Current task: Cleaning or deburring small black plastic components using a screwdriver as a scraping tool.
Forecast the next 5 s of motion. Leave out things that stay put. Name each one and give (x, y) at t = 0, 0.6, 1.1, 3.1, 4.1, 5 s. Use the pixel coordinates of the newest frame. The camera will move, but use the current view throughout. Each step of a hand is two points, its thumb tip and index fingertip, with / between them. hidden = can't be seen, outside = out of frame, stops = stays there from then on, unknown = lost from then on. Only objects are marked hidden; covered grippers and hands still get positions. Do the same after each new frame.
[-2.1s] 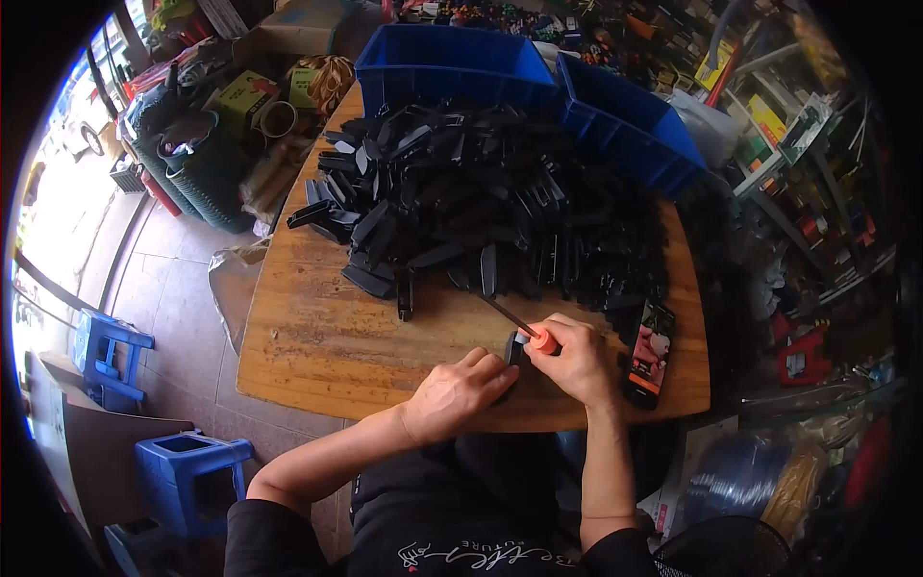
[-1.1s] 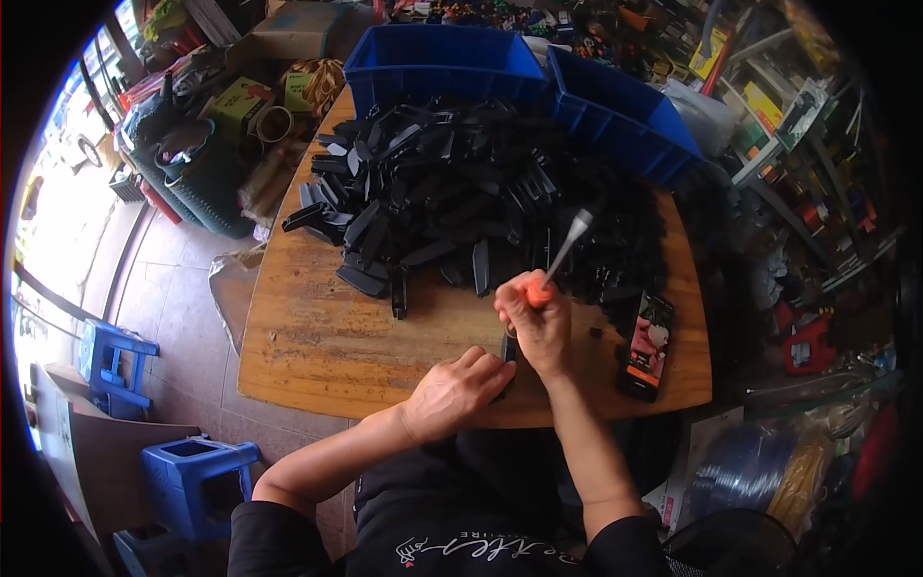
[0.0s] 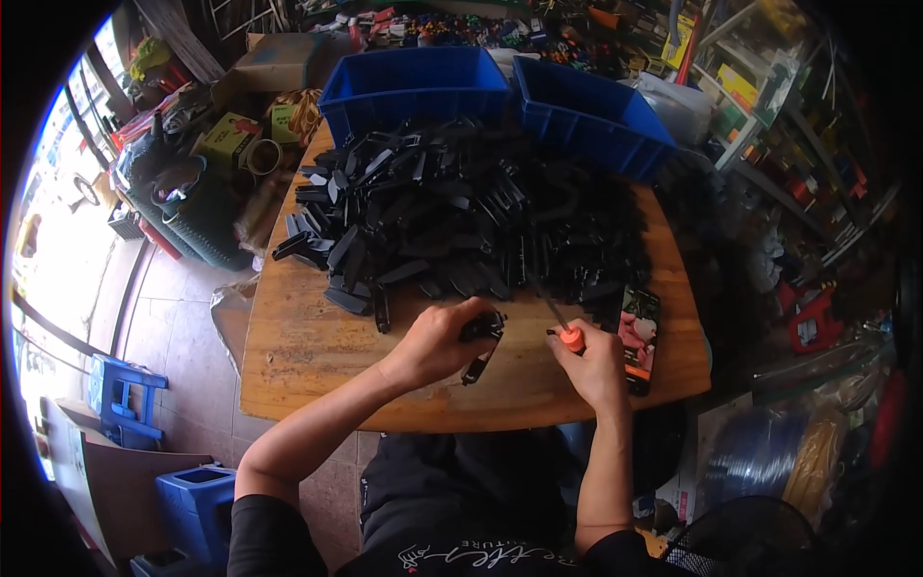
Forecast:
orange-handled screwdriver: (570, 335) (549, 335) (500, 338) (563, 311) (558, 335) (532, 331)
black plastic component: (476, 327) (484, 385) hidden hidden hidden hidden
black plastic component: (477, 364) (486, 336) (489, 350) hidden (486, 406) hidden
black plastic component: (382, 309) (382, 309) (382, 309) (416, 333) (474, 339) (484, 346)
black plastic component: (405, 271) (405, 271) (405, 271) (418, 303) (404, 313) (404, 313)
left hand: (490, 348)/(491, 320) (460, 397)/(488, 368) (481, 396)/(498, 372) (399, 334)/(413, 320) (480, 418)/(476, 391) (475, 371)/(466, 349)
right hand: (551, 340)/(557, 334) (542, 335)/(554, 337) (505, 341)/(503, 336) (560, 322)/(563, 314) (543, 346)/(543, 335) (515, 338)/(521, 329)

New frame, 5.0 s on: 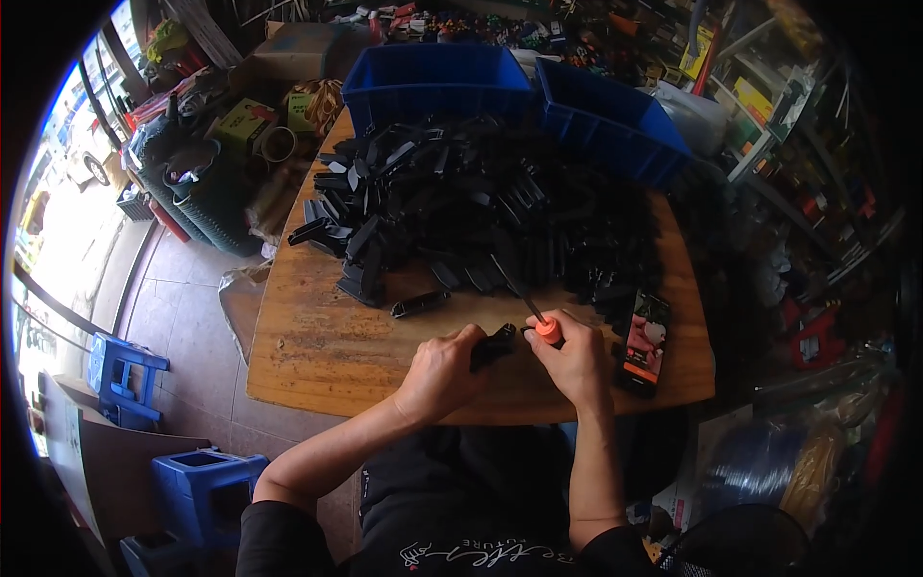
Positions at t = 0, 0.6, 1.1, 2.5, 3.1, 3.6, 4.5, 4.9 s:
orange-handled screwdriver: (547, 327) (510, 344) (503, 348) (533, 333) (556, 324) (545, 335) (501, 342) (608, 291)
black plastic component: (498, 340) (510, 366) hidden hidden hidden hidden hidden hidden
black plastic component: (420, 304) (420, 304) (420, 304) (420, 304) (440, 298) (495, 343) (484, 344) (487, 346)
left hand: (488, 365)/(479, 342) (496, 410)/(507, 390) (501, 411)/(507, 395) (625, 68)/(612, 40) (413, 323)/(437, 289) (494, 387)/(517, 356) (477, 414)/(491, 389) (480, 406)/(501, 381)
right hand: (529, 333)/(535, 325) (515, 343)/(514, 335) (509, 344)/(510, 345) (531, 337)/(538, 327) (549, 323)/(554, 310) (534, 336)/(535, 324) (493, 347)/(500, 335) (572, 269)/(571, 286)

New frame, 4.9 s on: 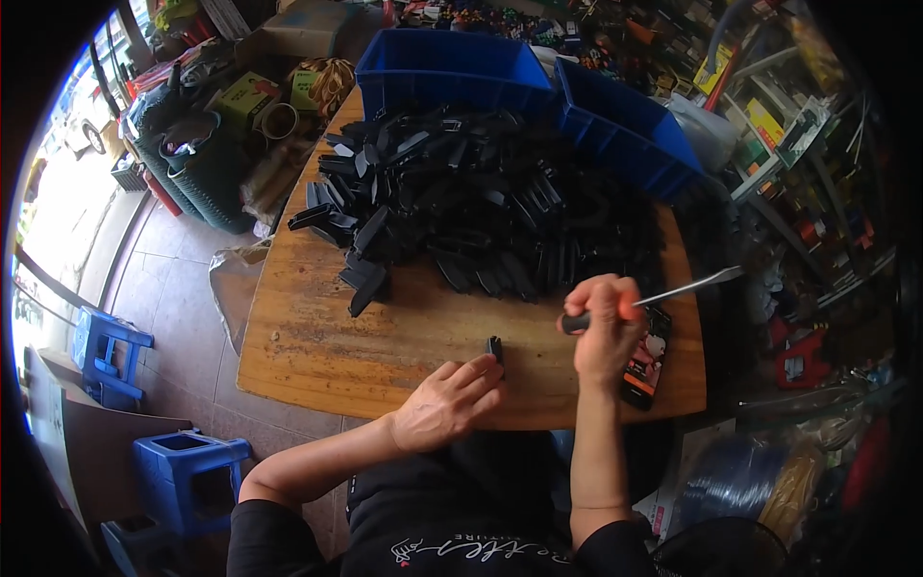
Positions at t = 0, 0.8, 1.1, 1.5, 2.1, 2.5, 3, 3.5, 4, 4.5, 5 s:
orange-handled screwdriver: (623, 306) (567, 303) (575, 311) (581, 321) (565, 332) (534, 338) (527, 343) (584, 308) (581, 330) (574, 331) (569, 340)
black plastic component: (366, 293) (405, 292) (493, 337) (496, 348) (498, 360) (508, 355) (514, 353) (517, 353) hidden hidden hidden
black plastic component: hidden hidden (364, 284) (364, 284) (364, 284) (364, 284) (364, 284) (364, 284) (364, 284) (381, 298) (519, 377)
left hand: (481, 410)/(504, 386) (392, 307)/(404, 265) (477, 338)/(495, 308) (476, 334)/(487, 334) (486, 397)/(500, 369) (490, 410)/(511, 383) (501, 414)/(525, 391) (499, 419)/(521, 396) (511, 382)/(534, 366) (364, 307)/(381, 283) (502, 373)/(515, 369)
right hand: (590, 281)/(585, 296) (564, 312)/(574, 307) (571, 316)/(572, 304) (570, 325)/(575, 314) (548, 337)/(551, 331) (525, 341)/(528, 333) (525, 348)/(524, 334) (566, 297)/(562, 305) (572, 333)/(581, 327) (569, 333)/(575, 329) (549, 337)/(555, 327)

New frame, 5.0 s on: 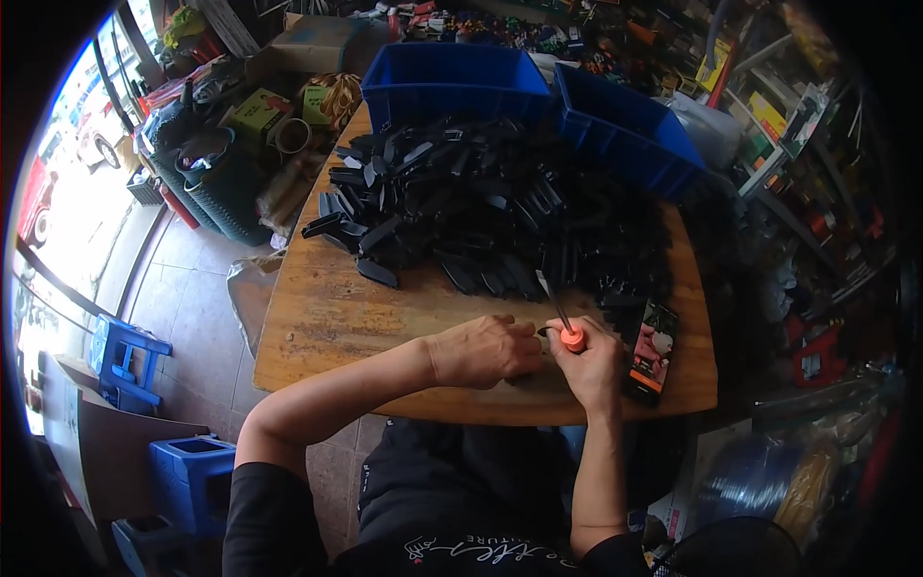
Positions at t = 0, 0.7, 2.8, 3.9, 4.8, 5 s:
orange-handled screwdriver: (571, 336) (508, 353) (574, 331) (547, 303) (538, 321) (553, 319)
black plastic component: (522, 372) (497, 340) (463, 341) hidden hidden hidden
black plastic component: (376, 271) (376, 271) (492, 346) (505, 352) (657, 54) hidden
left hand: (507, 369)/(519, 366) (489, 406)/(506, 390) (468, 360)/(462, 328) (492, 413)/(504, 392) (657, 80)/(654, 32) (647, 59)/(642, 34)
right hand: (551, 333)/(557, 324) (511, 346)/(507, 333) (559, 335)/(565, 328) (503, 297)/(511, 309) (541, 319)/(550, 320) (552, 319)/(562, 317)

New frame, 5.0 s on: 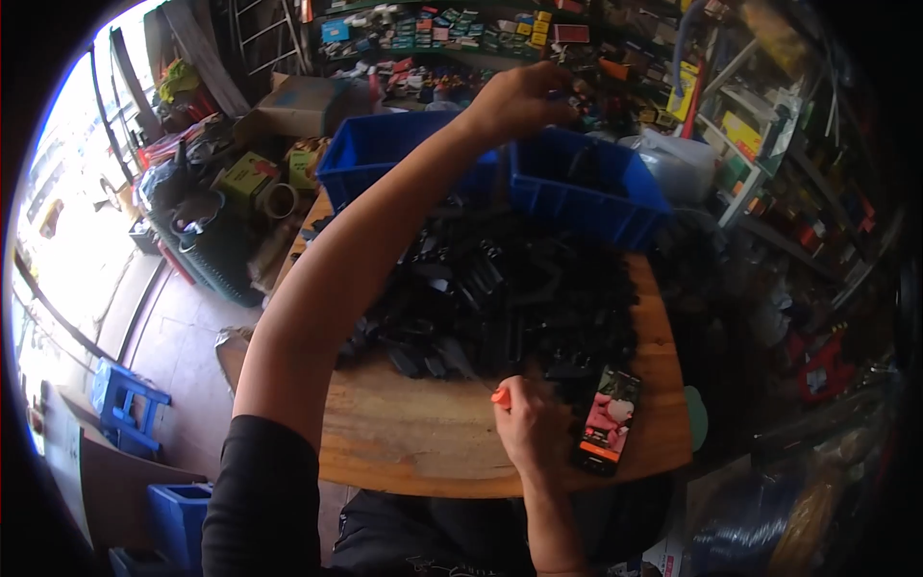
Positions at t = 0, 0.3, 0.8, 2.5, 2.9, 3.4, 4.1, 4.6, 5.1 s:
orange-handled screwdriver: (500, 395) (508, 397) (517, 397) (539, 375) (529, 396) (494, 417) (516, 400) (565, 354) (522, 373)
black plastic component: (331, 360) (331, 360) (398, 396) (408, 414) (421, 433) (439, 456) hidden hidden hidden
black plastic component: hidden hidden (331, 355) (331, 355) (331, 369) (436, 424) (441, 428) hidden hidden
left hand: (575, 110)/(572, 81) (349, 317)/(356, 301) (395, 403)/(396, 387) (402, 420)/(410, 410) (332, 378)/(332, 353) (424, 442)/(458, 433) (441, 488)/(456, 460) (449, 474)/(470, 456) (352, 349)/(364, 327)
right hand: (501, 394)/(508, 393) (498, 394)/(503, 379) (493, 392)/(502, 384) (530, 375)/(539, 375) (520, 399)/(524, 386) (475, 415)/(481, 408) (468, 394)/(474, 397) (547, 351)/(555, 346) (516, 379)/(520, 373)

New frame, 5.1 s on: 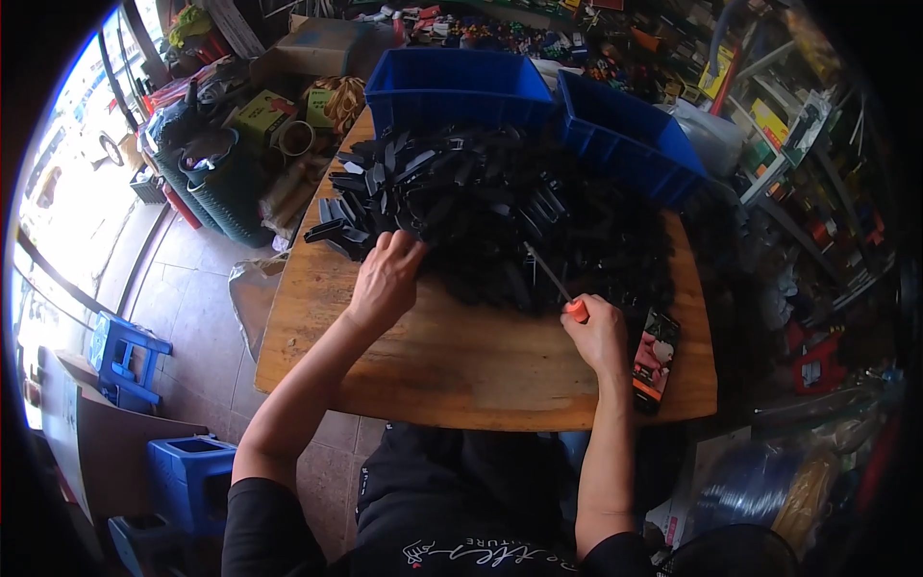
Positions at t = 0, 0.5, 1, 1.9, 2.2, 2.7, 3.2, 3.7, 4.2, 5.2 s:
orange-handled screwdriver: (575, 309) (575, 320) (577, 332) (549, 350) (525, 340) (628, 343) (604, 340) (566, 329) (564, 335) (534, 359)
black plastic component: (409, 273) (404, 276) (407, 294) (497, 355) (495, 352) (527, 243) hidden hidden hidden hidden
left hand: (405, 272)/(421, 249) (387, 272)/(402, 256) (388, 305)/(396, 286) (483, 422)/(508, 391) (480, 413)/(502, 381) (534, 271)/(545, 225) (611, 153)/(617, 138) (490, 277)/(504, 238) (489, 356)/(524, 338) (498, 413)/(517, 397)
right hand: (570, 314)/(573, 309) (567, 324)/(574, 320) (568, 333)/(579, 332) (540, 351)/(543, 343) (522, 343)/(524, 333) (597, 329)/(601, 323) (572, 332)/(579, 326) (552, 324)/(560, 315) (552, 328)/(558, 319) (532, 364)/(536, 355)

